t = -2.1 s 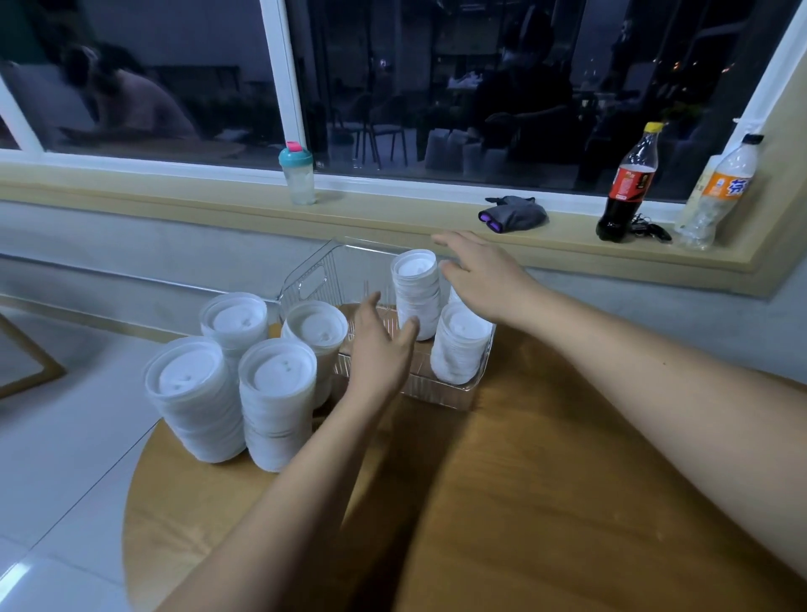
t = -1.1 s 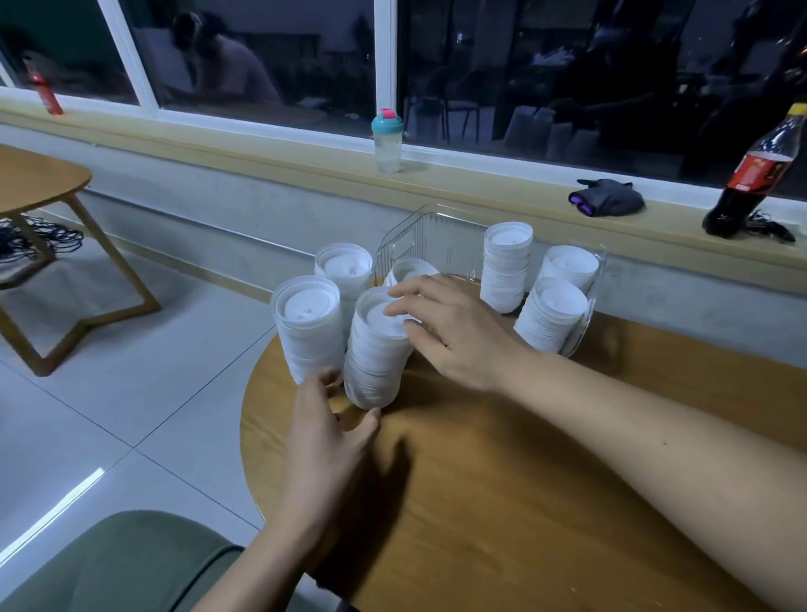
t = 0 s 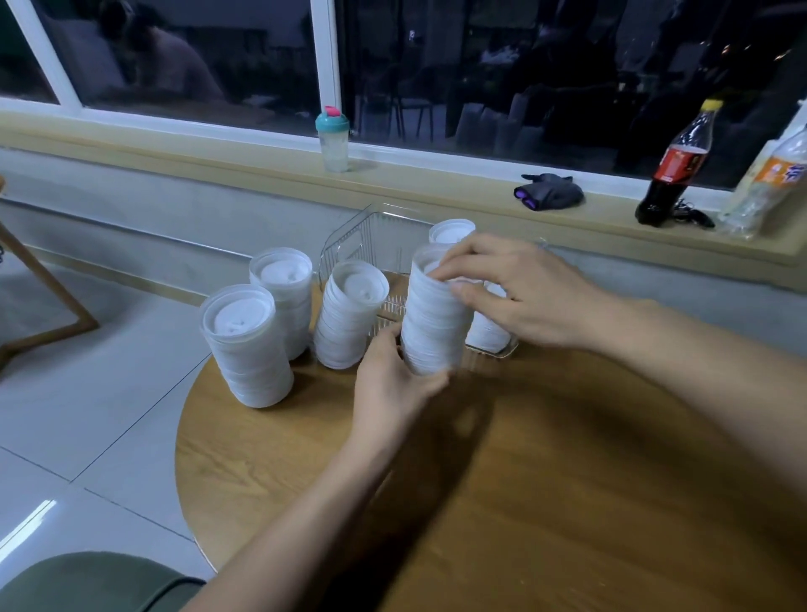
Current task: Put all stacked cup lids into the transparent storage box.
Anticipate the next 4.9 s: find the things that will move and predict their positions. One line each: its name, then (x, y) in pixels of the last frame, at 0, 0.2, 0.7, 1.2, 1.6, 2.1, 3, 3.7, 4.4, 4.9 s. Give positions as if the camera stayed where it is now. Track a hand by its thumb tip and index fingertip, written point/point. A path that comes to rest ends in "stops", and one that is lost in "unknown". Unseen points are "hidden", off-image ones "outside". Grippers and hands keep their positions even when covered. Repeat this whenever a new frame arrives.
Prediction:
stack of white cup lids: (436, 310) (457, 273) (452, 264) (456, 281) (445, 275) stops
stack of white cup lids: (349, 314) (349, 314) (349, 314) (349, 314) (349, 314) (349, 314) (361, 305) (402, 231) (407, 243) (410, 242)
left hand: (456, 368)/(418, 330) (468, 330)/(438, 297) (455, 310)/(423, 290) (453, 320)/(436, 301) (450, 341)/(430, 309) (382, 391)/(338, 341) (377, 355)/(342, 321) (417, 279)/(383, 251) (424, 285)/(391, 262) (419, 280)/(393, 256)
right hand: (456, 282)/(437, 278) (478, 239)/(460, 238) (465, 247)/(454, 254) (467, 258)/(457, 263) (460, 256)/(447, 248) (388, 291)/(375, 284) (388, 302)/(370, 287) (419, 217)/(407, 220) (418, 229)/(416, 244) (420, 227)/(414, 233)

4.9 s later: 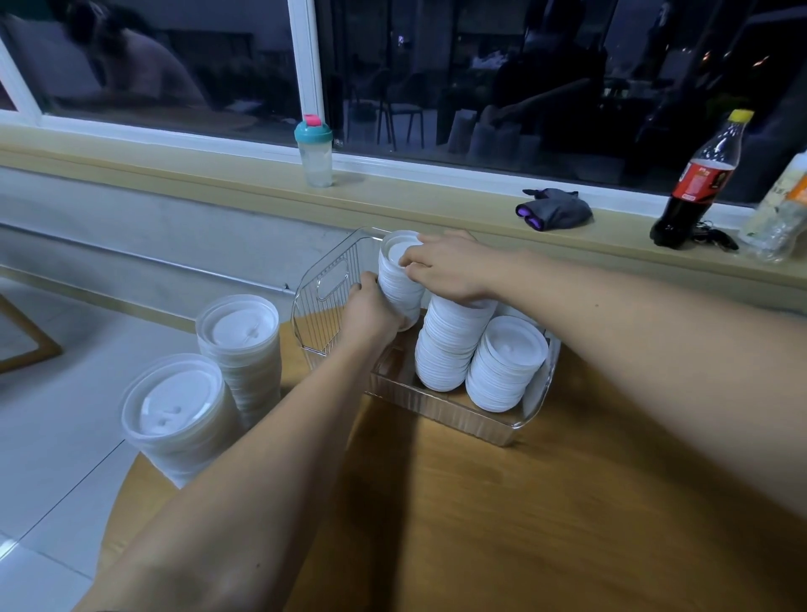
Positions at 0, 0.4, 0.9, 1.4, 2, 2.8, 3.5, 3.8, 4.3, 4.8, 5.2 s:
stack of white cup lids: (401, 279) (410, 284) (415, 288) (357, 338) stops
stack of white cup lids: (182, 418) (182, 418) (182, 418) (182, 418) (182, 418) (255, 431) (360, 278) (364, 292) (354, 296) (362, 285) (361, 284)
left hand: (412, 319)/(381, 289) (405, 324)/(390, 283) (396, 307)/(379, 272) (291, 322)/(287, 286) (204, 495)/(124, 392) (295, 507)/(254, 440) (369, 342)/(338, 301) (371, 353)/(336, 309) (361, 349)/(343, 337) (369, 350)/(367, 316) (366, 337)/(362, 302)
right hand: (413, 261)/(406, 266) (424, 260)/(410, 251) (442, 247)/(424, 232) (408, 281)/(386, 268) (221, 438)/(195, 401) (277, 451)/(253, 407) (386, 266)/(370, 250) (396, 287)/(380, 274) (397, 292)/(365, 281) (400, 280)/(368, 267) (403, 272)/(375, 250)

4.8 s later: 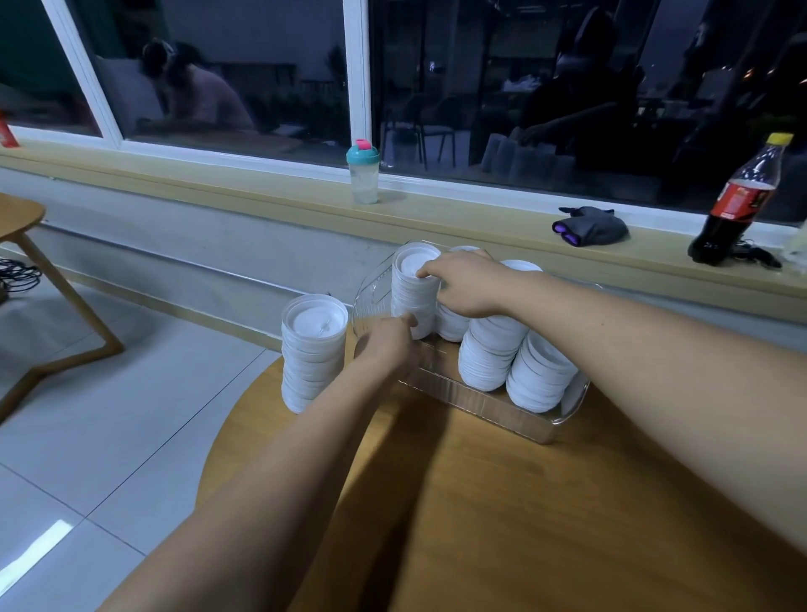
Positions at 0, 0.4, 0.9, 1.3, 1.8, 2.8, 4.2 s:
stack of white cup lids: (415, 290) (416, 289) (416, 284) (414, 288) (415, 264) stops
stack of white cup lids: (313, 352) (313, 352) (313, 352) (313, 352) (313, 352) (349, 304) (441, 317)
left hand: (417, 350)/(415, 320) (416, 338)/(411, 307) (418, 338)/(409, 305) (410, 372)/(405, 338) (314, 425)/(297, 404) (368, 367)/(328, 320) (440, 352)/(407, 314)
right hand: (450, 287)/(419, 275) (453, 279)/(426, 260) (463, 275)/(431, 254) (449, 281)/(418, 255) (382, 321)/(346, 305) (395, 313)/(355, 264) (471, 312)/(443, 289)

